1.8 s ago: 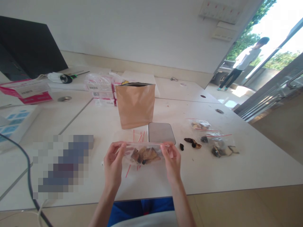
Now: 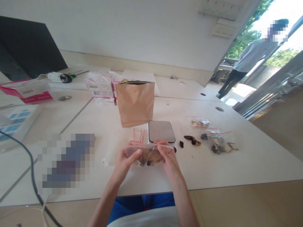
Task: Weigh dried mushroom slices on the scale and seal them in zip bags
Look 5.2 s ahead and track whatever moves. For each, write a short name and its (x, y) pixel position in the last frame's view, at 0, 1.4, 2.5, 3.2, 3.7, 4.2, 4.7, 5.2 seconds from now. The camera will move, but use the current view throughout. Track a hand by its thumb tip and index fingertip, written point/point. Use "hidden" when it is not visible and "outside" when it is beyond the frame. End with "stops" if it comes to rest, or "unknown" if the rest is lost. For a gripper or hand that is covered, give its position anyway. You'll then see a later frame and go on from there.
clear zip bag of brown mushroom slices: (148, 156) (146, 154) (149, 158) (193, 123) (186, 122) (186, 122) (186, 122) hidden
brown kraft paper pouch: (135, 103) (135, 103) (135, 103) (135, 103) (136, 105) (135, 106) (136, 109) (137, 111)
bunch of dried mushroom slices: (193, 140) (193, 140) (193, 140) (193, 140) (190, 137) (160, 126) stops
small dark dried mushroom piece: (181, 144) (181, 144) (181, 144) (181, 144) (181, 144) (180, 139) (179, 135) (157, 137)
left hand: (141, 147)/(141, 149) (144, 143)/(144, 147) (130, 139)/(143, 145) (135, 95)/(138, 89) (131, 81)/(132, 80) (126, 89)/(126, 87) unknown
right hand: (158, 145)/(156, 147) (151, 144)/(151, 147) (165, 140)/(155, 150) (201, 108)/(201, 114) (189, 140)/(184, 136) (161, 129)/(157, 120) (177, 137)/(174, 132) (168, 119)/(163, 120)

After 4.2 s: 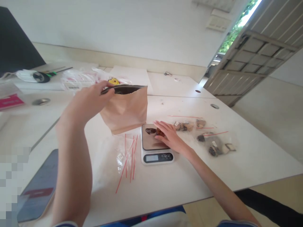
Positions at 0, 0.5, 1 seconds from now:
small dark dried mushroom piece: (177, 145) (175, 141) (150, 149)
right hand: (155, 134)/(151, 124) (173, 143)/(170, 137) (163, 127)/(157, 127)

